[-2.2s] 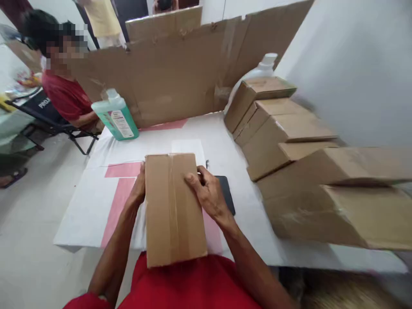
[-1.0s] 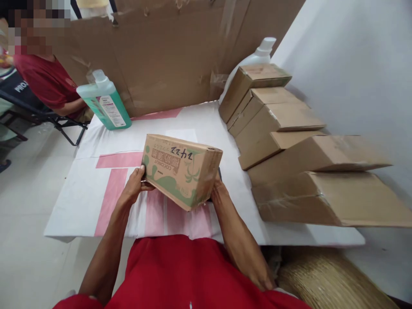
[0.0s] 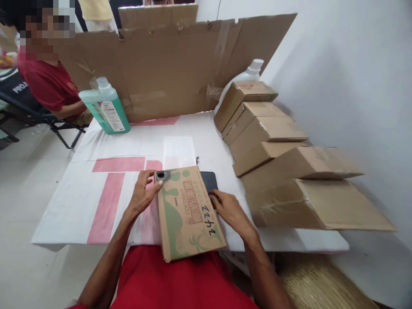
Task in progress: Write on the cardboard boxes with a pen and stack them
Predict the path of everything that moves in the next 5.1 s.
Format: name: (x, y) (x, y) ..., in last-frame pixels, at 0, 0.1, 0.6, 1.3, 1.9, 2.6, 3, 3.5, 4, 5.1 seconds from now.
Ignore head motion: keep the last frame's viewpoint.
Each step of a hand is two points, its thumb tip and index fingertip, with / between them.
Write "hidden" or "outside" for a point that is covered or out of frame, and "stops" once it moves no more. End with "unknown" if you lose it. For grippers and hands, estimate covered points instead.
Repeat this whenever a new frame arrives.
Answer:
pen: (197, 160) (197, 160) (197, 160) (197, 160) (199, 160) (222, 148) (191, 167) (191, 171) (217, 144) (193, 147)
left hand: (160, 181)/(158, 173) (164, 182)/(162, 174) (165, 174)/(166, 173) (168, 170)/(167, 173) (169, 174)/(167, 171) (173, 189)/(165, 170) (172, 190)/(163, 171) (172, 190)/(163, 172) (169, 189)/(161, 171) (166, 187)/(157, 171)
right hand: (210, 195)/(203, 196) (214, 182)/(207, 179) (168, 172)/(173, 176) (171, 170)/(172, 176) (198, 155)/(198, 158) (214, 146)/(216, 150) (185, 166)/(178, 167) (173, 175)/(173, 178) (198, 147)/(200, 152) (202, 192)/(213, 187)

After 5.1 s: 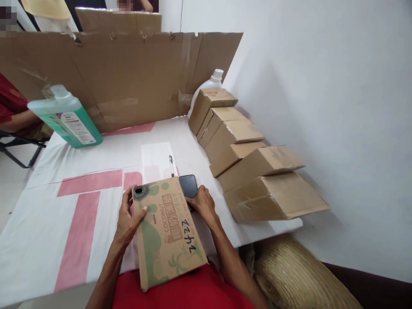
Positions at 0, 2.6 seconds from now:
black smartphone: (189, 188) (177, 194)
right hand: (184, 199)/(194, 192) (191, 180)/(164, 190)

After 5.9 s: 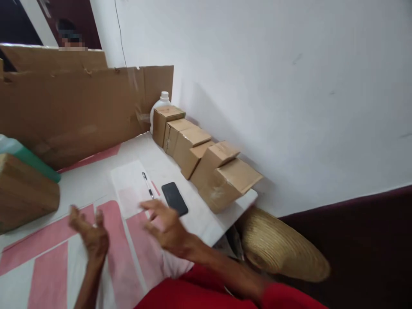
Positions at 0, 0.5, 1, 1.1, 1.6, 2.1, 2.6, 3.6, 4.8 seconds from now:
wide plain cardboard box: (232, 185) (236, 185) (138, 201) (126, 206) (128, 205) (131, 197) (127, 201) (111, 217) (153, 258)
left hand: (100, 211)/(71, 206) (237, 219)/(213, 193) (133, 253)/(112, 224) (120, 251)/(100, 228) (148, 257)/(128, 231) (136, 231)/(122, 212) (110, 239)/(94, 215) (93, 225)/(60, 214) (147, 209)/(145, 215)
right hand: (143, 226)/(140, 211) (268, 190)/(244, 188) unknown

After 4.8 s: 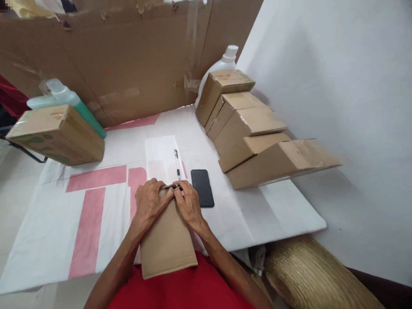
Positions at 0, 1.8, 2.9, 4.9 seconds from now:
wide plain cardboard box: (166, 232) (163, 231) (163, 231) (161, 244)
pen: (177, 164) (176, 163) (198, 174) (187, 178)
black smartphone: (203, 187) (203, 187) (203, 187) (162, 215)
left hand: (171, 187)/(167, 191) (171, 205)/(163, 188) (171, 205)/(162, 188) (154, 194)/(158, 201)
right hand: (176, 187)/(170, 187) (175, 176)/(178, 178) (180, 183)/(180, 185) (171, 198)/(150, 212)

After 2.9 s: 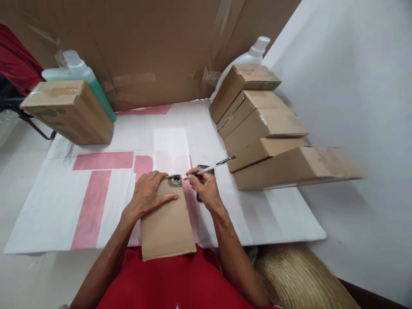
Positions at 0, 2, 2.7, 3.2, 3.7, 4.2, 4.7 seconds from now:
wide plain cardboard box: (166, 218) (163, 229) (162, 229) (161, 229) (166, 220) stops
pen: (210, 167) (193, 170) stops
black smartphone: (205, 180) (172, 203) (178, 199) (178, 201) (216, 185) (215, 190) (216, 192)
left hand: (177, 195)/(169, 178) (161, 182)/(163, 190) (164, 186)/(164, 188) (163, 186)/(163, 189) (175, 194)/(168, 177) (161, 186)/(153, 166) unknown
right hand: (189, 175)/(188, 176) (181, 187)/(158, 198) (186, 187)/(165, 191) (188, 188)/(165, 191) (224, 178)/(212, 180) (222, 188)/(220, 189) (193, 247)/(184, 214)

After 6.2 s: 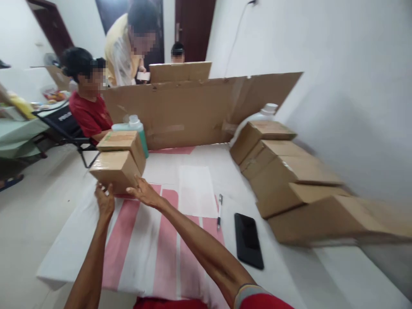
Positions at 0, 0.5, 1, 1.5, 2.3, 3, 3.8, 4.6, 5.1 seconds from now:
narrow plain cardboard box: (338, 222) (338, 222) (354, 235) (176, 195) (189, 190) (205, 189) (182, 191) (186, 227) (197, 242)
left hand: (110, 184)/(100, 182) (245, 255)/(235, 221) (318, 274)/(286, 219) (168, 225)/(162, 207) (188, 228)/(177, 204) (192, 207)/(180, 179) (172, 195)/(165, 179) (176, 208)/(181, 215) (146, 192)/(165, 195)
right hand: (125, 189)/(132, 176) outside (370, 270)/(334, 243) (195, 215)/(194, 201) (207, 208)/(200, 199) (226, 205)/(216, 191) (195, 190)/(191, 189) (189, 229)/(202, 192) (187, 221)/(194, 222)

